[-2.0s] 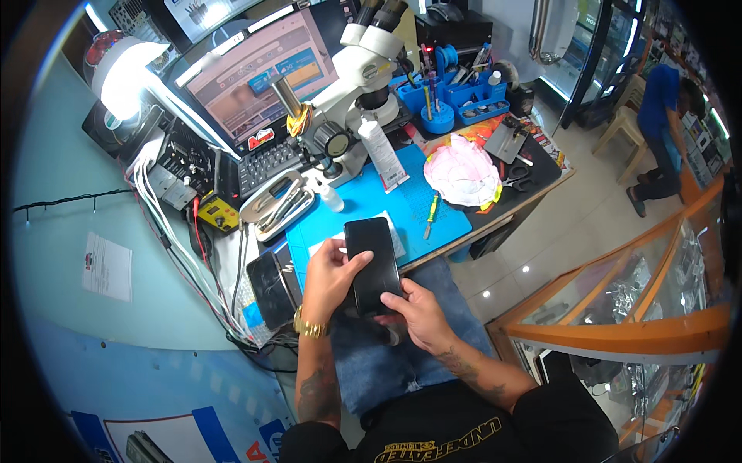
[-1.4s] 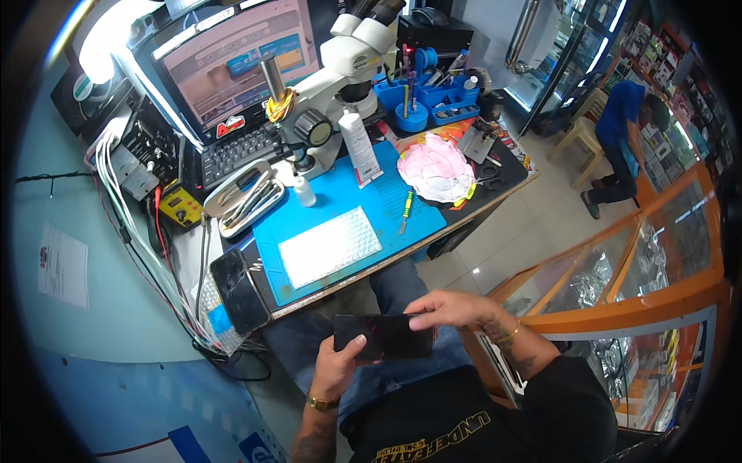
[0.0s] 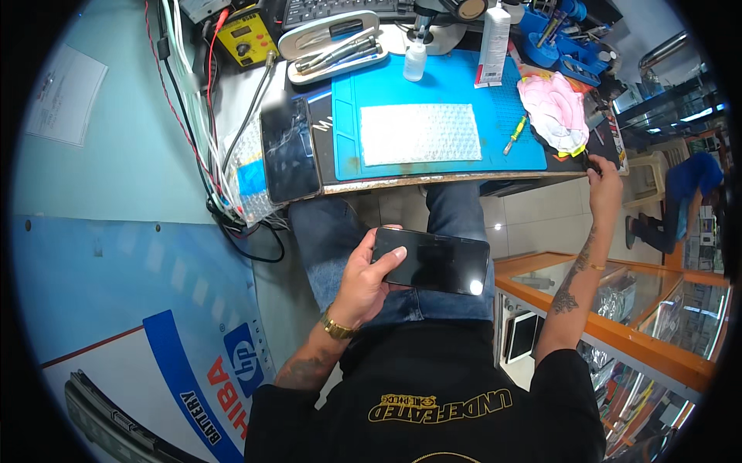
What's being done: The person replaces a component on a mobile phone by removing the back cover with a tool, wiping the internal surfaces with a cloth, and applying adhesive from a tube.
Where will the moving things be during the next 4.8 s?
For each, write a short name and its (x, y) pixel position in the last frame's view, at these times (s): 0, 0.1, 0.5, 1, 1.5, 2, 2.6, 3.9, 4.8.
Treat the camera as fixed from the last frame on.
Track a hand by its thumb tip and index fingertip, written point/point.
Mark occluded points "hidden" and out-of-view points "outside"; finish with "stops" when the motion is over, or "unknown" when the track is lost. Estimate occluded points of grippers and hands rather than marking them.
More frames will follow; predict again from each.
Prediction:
black smartphone: (430, 262) (429, 263) (437, 277) (443, 286) (440, 302) (441, 301) (442, 303) (453, 308) (457, 309)
black-handled scissors: (591, 160) (589, 158) (592, 165) (527, 258) (464, 284) (468, 288) (473, 283) (469, 288) (465, 287)
left hand: (402, 250)/(399, 229) (402, 252)/(397, 228) (409, 267)/(403, 239) (419, 276)/(415, 249) (430, 295)/(433, 268) (429, 293)/(432, 258) (428, 293)/(431, 258) (438, 298)/(441, 278) (443, 299)/(447, 281)
right hand: (592, 169)/(593, 153) (590, 171)/(593, 155) (587, 183)/(592, 162) (532, 260)/(529, 228) (478, 310)/(470, 273) (481, 316)/(470, 276) (485, 311)/(472, 270) (482, 310)/(472, 288) (478, 309)/(468, 283)

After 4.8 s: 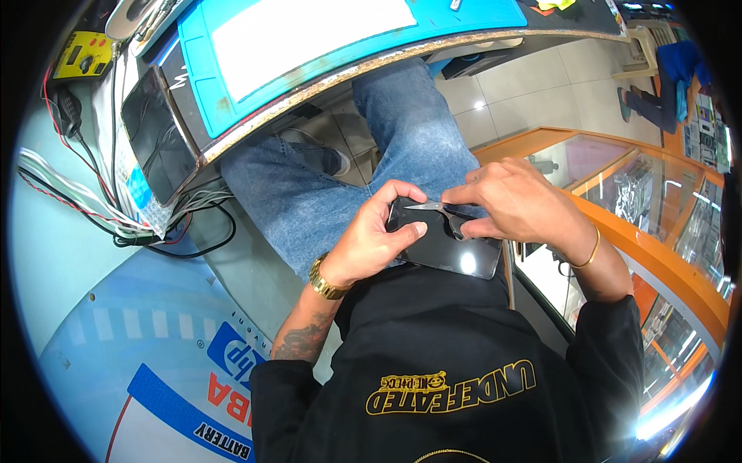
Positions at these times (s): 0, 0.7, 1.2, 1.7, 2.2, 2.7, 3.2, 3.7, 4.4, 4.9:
black smartphone: (444, 237) (443, 236) (442, 235) (443, 236) (442, 235) (442, 232) (440, 231) (418, 213) (328, 131) (295, 143)
black-handled scissors: (446, 211) (445, 210) (444, 208) (447, 209) (446, 208) (446, 205) (465, 180) (459, 163) (595, 60) (479, 83)
right hand: (472, 232)/(451, 201) (470, 231)/(450, 200) (468, 228)/(452, 200) (470, 229)/(450, 201) (469, 226)/(451, 201) (468, 221)/(452, 197) (468, 227)/(455, 198) (453, 212)/(440, 178) (588, 51)/(590, 35) (479, 81)/(481, 79)

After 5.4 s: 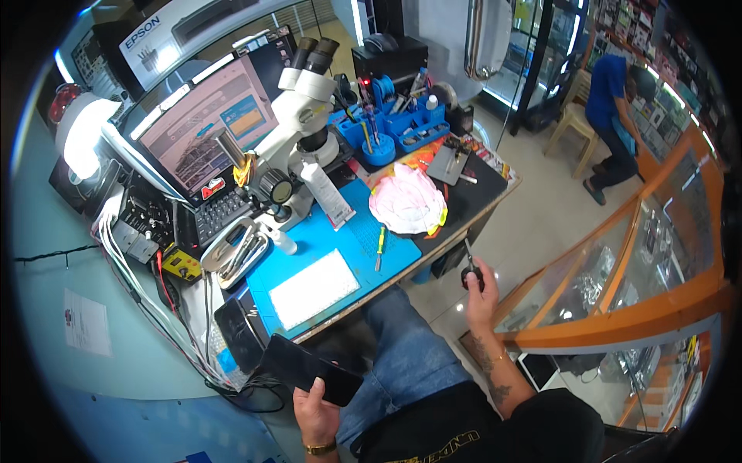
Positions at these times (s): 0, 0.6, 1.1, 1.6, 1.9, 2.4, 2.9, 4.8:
black smartphone: (311, 370) (325, 369) (321, 368) (329, 366) (335, 372) (331, 384) (291, 311) (293, 320)
black-handled scissors: (471, 266) (403, 85) (398, 93) hidden hidden hidden hidden hidden
small green and yellow blade tool: (380, 247) (380, 247) (380, 247) (382, 249) (327, 251) (216, 263) hidden (223, 273)
thin stick with a white tip: hidden hidden hidden hidden hidden hidden (380, 150) (340, 315)
left hand: (318, 379)/(314, 360) (331, 377)/(328, 359) (328, 378)/(324, 360) (337, 375)/(337, 359) (344, 381)/(346, 366) (339, 393)/(336, 379) (293, 316)/(290, 300) (283, 323)/(287, 309)
right hand: (466, 272)/(476, 255) (407, 89)/(407, 94) (406, 98)/(401, 87) (389, 241)/(380, 237) (340, 256)/(325, 248) (248, 261)/(233, 256) (377, 152)/(385, 143) (326, 320)/(328, 310)

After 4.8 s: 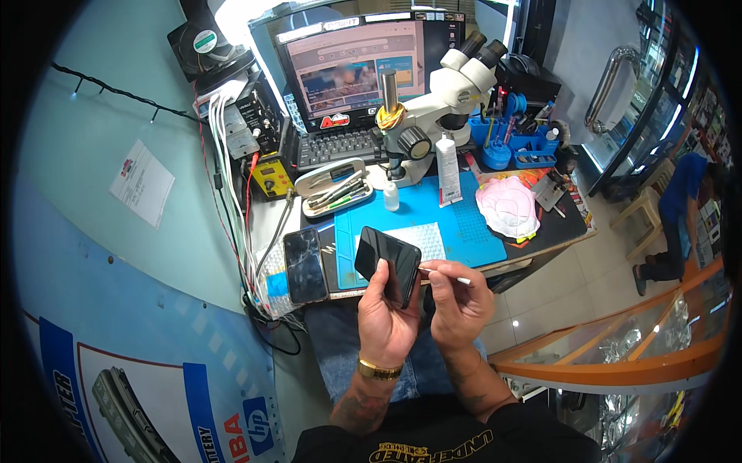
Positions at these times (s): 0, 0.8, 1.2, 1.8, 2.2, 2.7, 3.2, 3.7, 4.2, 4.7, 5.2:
black smartphone: (388, 266) (386, 265) (388, 265) (389, 266) (387, 266) (386, 267) (389, 267) (390, 267) (386, 268) (385, 268) (373, 274)
thin stick with a white tip: (448, 275) (446, 279) (447, 277) (447, 275) (445, 276) (442, 275) (443, 272) (440, 270) (434, 274) (435, 274) (468, 224)
left hand: (376, 266)/(388, 254) (374, 266)/(387, 256) (375, 267)/(387, 255) (375, 269)/(388, 258) (373, 268)/(386, 259) (373, 271)/(385, 261) (377, 269)/(385, 259) (376, 269)/(385, 260) (373, 268)/(381, 257) (372, 268)/(381, 257) (381, 283)/(379, 265)
right hand: (431, 276)/(439, 267) (427, 277)/(437, 269) (427, 276)/(437, 268) (429, 274)/(437, 266) (426, 275)/(436, 266) (425, 273)/(433, 266) (426, 271)/(434, 263) (423, 271)/(431, 262) (419, 271)/(427, 265) (421, 272)/(427, 267) (470, 233)/(468, 221)

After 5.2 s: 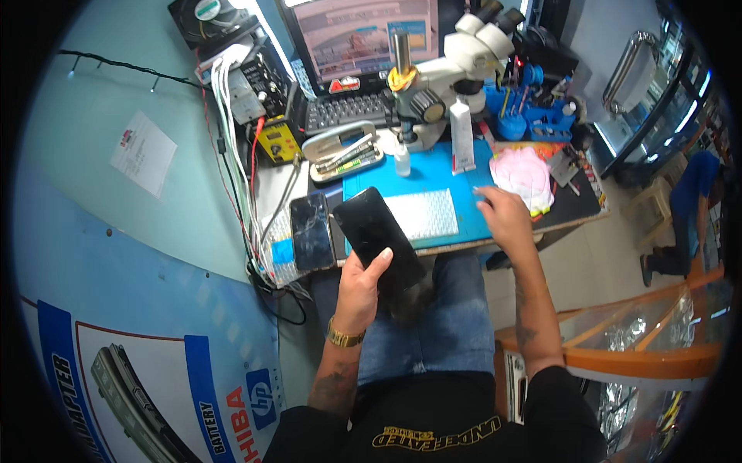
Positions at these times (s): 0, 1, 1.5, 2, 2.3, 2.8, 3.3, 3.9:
black smartphone: (379, 241) (387, 253) (395, 211) (397, 213) (391, 216) stops
thin stick with a white tip: (479, 194) (488, 191) (488, 191) (488, 191) (512, 184) (510, 193) (464, 189) (435, 281)
pink cloth: (523, 179) (523, 179) (523, 179) (526, 175) (595, 167) (530, 131) (493, 159) (493, 159)
left hand: (387, 252)/(386, 233) (396, 268)/(397, 245) (388, 224)/(384, 198) (439, 210)/(426, 178) (493, 196)/(497, 180) (504, 195)/(508, 188) (452, 192)/(451, 189) (423, 283)/(423, 274)
right hand: (481, 204)/(479, 191) (478, 226)/(484, 203) (474, 150)/(488, 128) (528, 179)/(531, 177) (585, 174)/(584, 166) (535, 141)/(537, 137) (487, 178)/(487, 164) (543, 208)/(549, 200)

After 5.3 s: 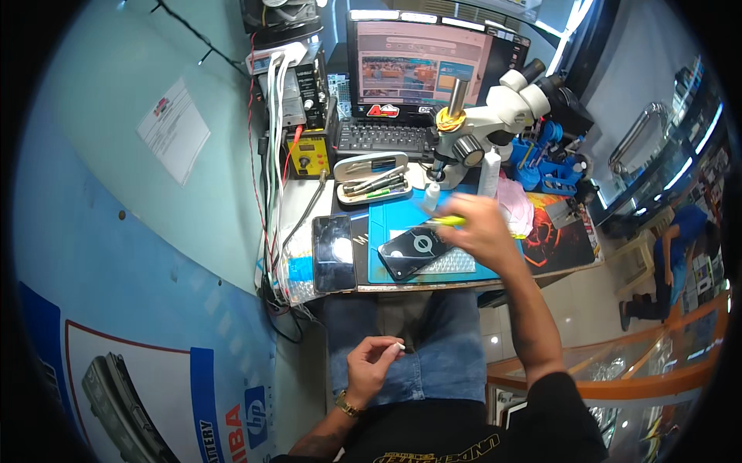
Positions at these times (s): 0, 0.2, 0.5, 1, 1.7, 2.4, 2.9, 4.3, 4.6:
thin stick with a white tip: (398, 346) (381, 355) (363, 361) (401, 333) (419, 301) (381, 232) (423, 324) (481, 252) (527, 209)
yellow utility knife: (445, 221) (360, 176) (379, 174) (401, 199) stops
left hand: (395, 347)/(394, 343) (378, 358)/(377, 353) (361, 361)/(360, 358) (390, 334)/(388, 327) (410, 309)/(410, 301) (371, 246)/(368, 238) (406, 331)/(402, 326) (466, 257)/(462, 259) (512, 214)/(512, 218)
right hand: (443, 228)/(451, 217) (374, 187)/(379, 178) (391, 180)/(391, 178) (506, 239)/(508, 235) (493, 238)/(497, 234) (531, 216)/(532, 213) (530, 190)/(530, 190) (525, 187)/(522, 182) (527, 216)/(521, 206)

